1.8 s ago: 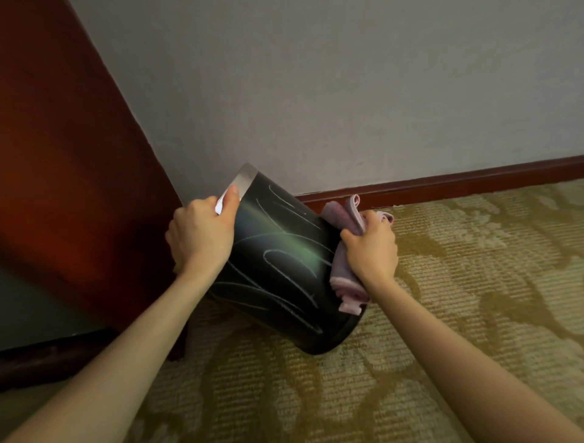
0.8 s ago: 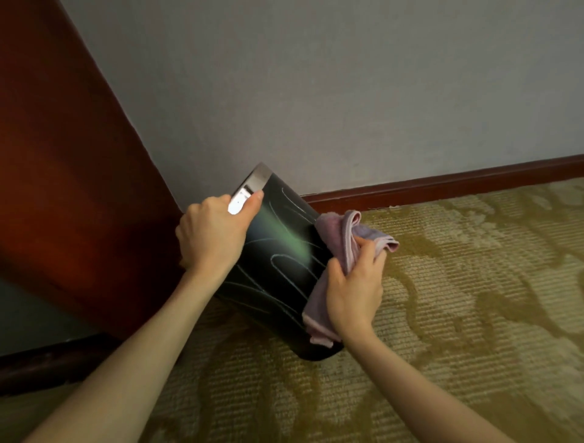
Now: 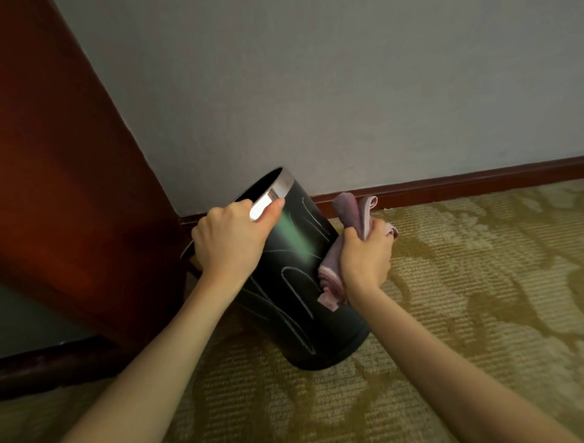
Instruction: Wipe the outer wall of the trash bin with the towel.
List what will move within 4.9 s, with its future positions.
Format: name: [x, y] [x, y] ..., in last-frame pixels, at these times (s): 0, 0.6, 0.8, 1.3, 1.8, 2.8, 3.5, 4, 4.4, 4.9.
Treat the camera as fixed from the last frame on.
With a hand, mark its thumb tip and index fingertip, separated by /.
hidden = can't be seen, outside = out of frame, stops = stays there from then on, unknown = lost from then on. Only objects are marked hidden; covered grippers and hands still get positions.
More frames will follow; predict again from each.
purple towel: [349, 248] [336, 256] [338, 247] [344, 238] [310, 249] [333, 233] [320, 224] [318, 213] [307, 221] [315, 208]
left hand: [279, 198]/[249, 232] [290, 192]/[259, 224] [287, 198]/[256, 230] [288, 206]/[261, 238] [276, 191]/[249, 224] [292, 210]/[264, 239] [285, 222]/[260, 254] [282, 211]/[261, 243] [281, 205]/[262, 239] [262, 203]/[246, 247]
right hand: [352, 225]/[362, 221] [334, 239]/[350, 228] [338, 221]/[346, 220] [345, 211]/[347, 212] [302, 239]/[326, 217] [334, 217]/[347, 204] [321, 194]/[328, 195] [323, 189]/[335, 180] [304, 201]/[325, 184] [316, 185]/[318, 186]

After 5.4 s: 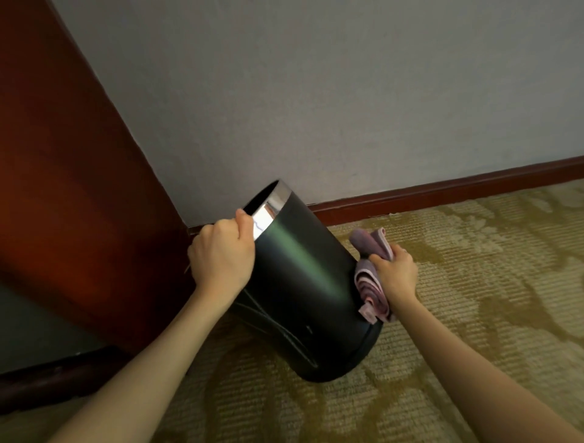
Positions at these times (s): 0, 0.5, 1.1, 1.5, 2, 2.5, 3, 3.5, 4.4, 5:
black trash bin with silver rim: [286, 281] [298, 277] [264, 275] [271, 285] [284, 292] [286, 290] [300, 303] [358, 339] [357, 349] [355, 350]
purple towel: [372, 273] [321, 235] [343, 266] [342, 263] [282, 213] [361, 272] [394, 304] [445, 325] [445, 363] [449, 360]
left hand: [235, 207]/[241, 247] [268, 195]/[266, 233] [191, 202]/[202, 240] [200, 225]/[208, 267] [228, 237]/[225, 279] [239, 217]/[237, 260] [272, 236]/[265, 278] [436, 355]/[401, 354] [329, 376]/[301, 363] [435, 374]/[394, 356]
right hand: [372, 256]/[374, 254] [320, 217]/[337, 198] [337, 252]/[344, 238] [331, 238]/[334, 235] [280, 184]/[281, 179] [359, 251]/[360, 238] [391, 278]/[392, 268] [441, 297]/[441, 283] [445, 335]/[447, 321] [449, 329]/[452, 320]

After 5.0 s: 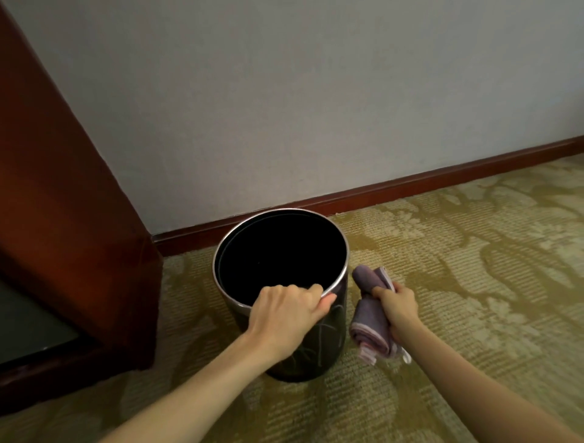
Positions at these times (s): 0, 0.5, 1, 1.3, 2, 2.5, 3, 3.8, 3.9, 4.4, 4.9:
black trash bin with silver rim: [285, 292] [248, 265] [217, 263] [215, 260] [228, 254] [231, 251] [226, 254] [224, 252] [225, 253] [227, 255] [236, 251]
purple towel: [373, 314] [337, 281] [291, 266] [285, 260] [297, 241] [269, 255] [271, 235] [241, 246] [245, 248] [266, 225] [273, 227]
left hand: [334, 295]/[316, 298] [246, 217]/[228, 250] [164, 218]/[168, 250] [165, 221]/[165, 256] [191, 210]/[185, 242] [198, 198]/[194, 225] [189, 210]/[181, 244] [188, 199]/[182, 227] [191, 200]/[186, 225] [203, 218]/[199, 248] [229, 199]/[222, 228]
right hand: [372, 290]/[374, 284] [335, 262]/[335, 256] [282, 265]/[294, 243] [269, 257]/[280, 240] [286, 224]/[291, 219] [257, 254]/[271, 233] [260, 213]/[265, 207] [228, 247]/[241, 225] [232, 245]/[243, 226] [249, 202]/[256, 201] [271, 204]/[275, 200]

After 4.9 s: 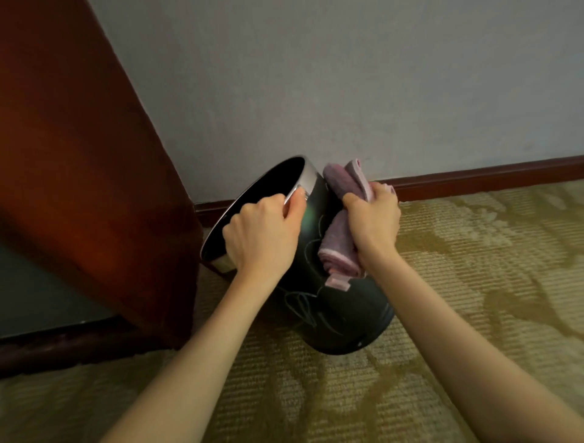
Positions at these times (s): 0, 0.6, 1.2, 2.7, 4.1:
black trash bin with silver rim: [301, 255] [307, 253] [309, 259] [294, 254] [331, 268]
purple towel: [345, 225] [337, 237] [352, 214] [372, 265] [432, 297]
left hand: [301, 187]/[285, 222] [305, 180]/[284, 220] [307, 193]/[293, 235] [278, 175]/[269, 214] [339, 219]/[333, 237]
right hand: [347, 195]/[351, 189] [335, 214]/[344, 194] [341, 189]/[341, 186] [371, 238]/[374, 223] [429, 272]/[431, 264]

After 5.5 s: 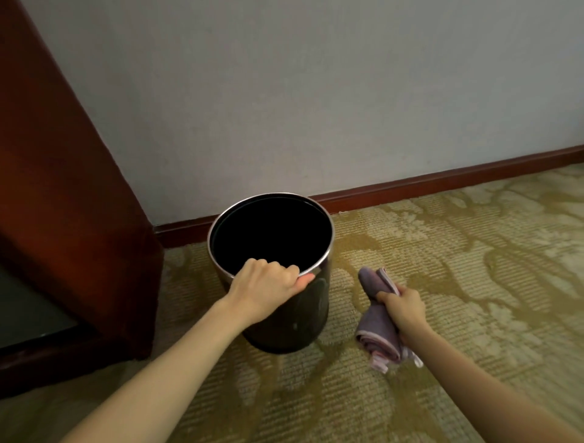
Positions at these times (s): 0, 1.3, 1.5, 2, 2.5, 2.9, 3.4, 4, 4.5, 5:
black trash bin with silver rim: [276, 270] [217, 245] [215, 245] [222, 240] [224, 243] [221, 244] [219, 238] [210, 243] [206, 246] [212, 241]
purple towel: [381, 320] [296, 259] [294, 248] [272, 266] [284, 250] [282, 238] [250, 258] [249, 228] [229, 225] [233, 241]
left hand: [313, 275]/[284, 285] [192, 211]/[179, 245] [184, 211]/[172, 246] [207, 194]/[189, 225] [207, 206]/[196, 238] [196, 210]/[184, 244] [205, 195]/[189, 228] [188, 212]/[178, 248] [171, 215]/[161, 252] [191, 200]/[188, 234]
right hand: [377, 296]/[378, 285] [288, 237]/[292, 232] [283, 224]/[287, 222] [270, 253]/[288, 243] [283, 224]/[287, 218] [271, 211]/[279, 216] [237, 259]/[249, 246] [240, 201]/[246, 199] [218, 207]/[221, 193] [220, 265]/[220, 244]

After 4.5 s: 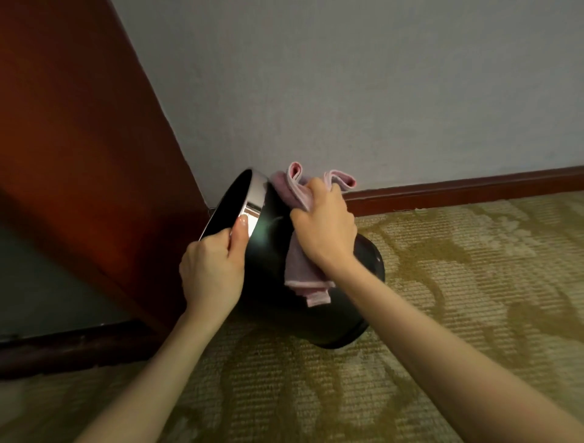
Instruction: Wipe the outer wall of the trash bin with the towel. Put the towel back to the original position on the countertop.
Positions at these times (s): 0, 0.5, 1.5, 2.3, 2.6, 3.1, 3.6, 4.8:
black trash bin with silver rim: [284, 260] [292, 254] [286, 255] [305, 251] [325, 260] [347, 271] stops
purple towel: [308, 230] [316, 255] [376, 266] [416, 340] [450, 339] [527, 301] [432, 259] hidden
left hand: [244, 218]/[231, 264] [270, 200]/[260, 241] [255, 200]/[245, 245] [310, 216]/[293, 244] [384, 289]/[374, 294] [397, 285]/[397, 258] [382, 184]/[382, 170] unknown
right hand: [297, 208]/[300, 188] [297, 284]/[299, 257] [376, 245]/[375, 234] [412, 319]/[415, 304] [442, 322]/[448, 284] [524, 288]/[559, 232] [417, 246]/[421, 190] unknown

